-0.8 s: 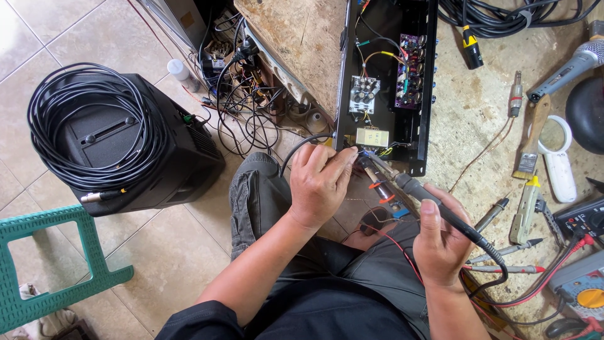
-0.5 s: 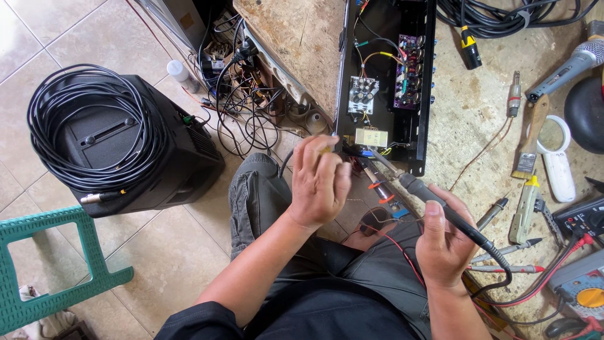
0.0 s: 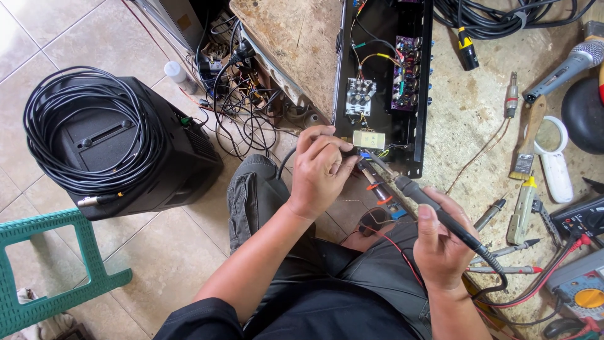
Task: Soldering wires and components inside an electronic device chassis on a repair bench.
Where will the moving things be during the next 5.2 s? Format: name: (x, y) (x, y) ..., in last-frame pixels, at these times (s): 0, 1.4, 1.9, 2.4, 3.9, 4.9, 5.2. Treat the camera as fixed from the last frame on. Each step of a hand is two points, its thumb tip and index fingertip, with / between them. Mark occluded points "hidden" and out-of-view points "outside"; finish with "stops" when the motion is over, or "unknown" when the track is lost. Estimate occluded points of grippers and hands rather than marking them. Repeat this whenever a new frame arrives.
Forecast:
left hand: (353, 155)/(327, 172) (353, 155)/(325, 170) (352, 156)/(327, 169) (353, 156)/(326, 170) (353, 150)/(329, 172) (350, 149)/(344, 166) (351, 150)/(346, 164)

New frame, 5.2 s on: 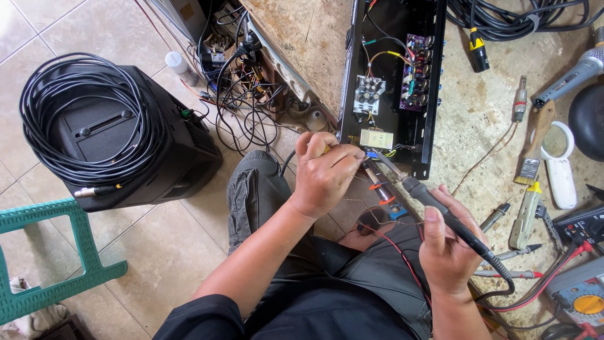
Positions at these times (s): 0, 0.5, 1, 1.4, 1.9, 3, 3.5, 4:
soldering iron with dark handle: (428, 200) (456, 207) (478, 213) (491, 217) (495, 222) (526, 250) (558, 278) outside
left hand: (360, 150)/(353, 164) (365, 149)/(359, 163) (366, 147)/(359, 166) (370, 149)/(353, 171) (380, 155)/(353, 172) (386, 160)/(360, 167) (378, 159)/(362, 168) (397, 165)/(361, 183)
right hand: (433, 209)/(437, 194) (461, 218)/(465, 204) (484, 225)/(490, 208) (497, 229)/(502, 214) (499, 233)/(506, 218) (533, 267)/(538, 250) (566, 298)/(573, 283) outside

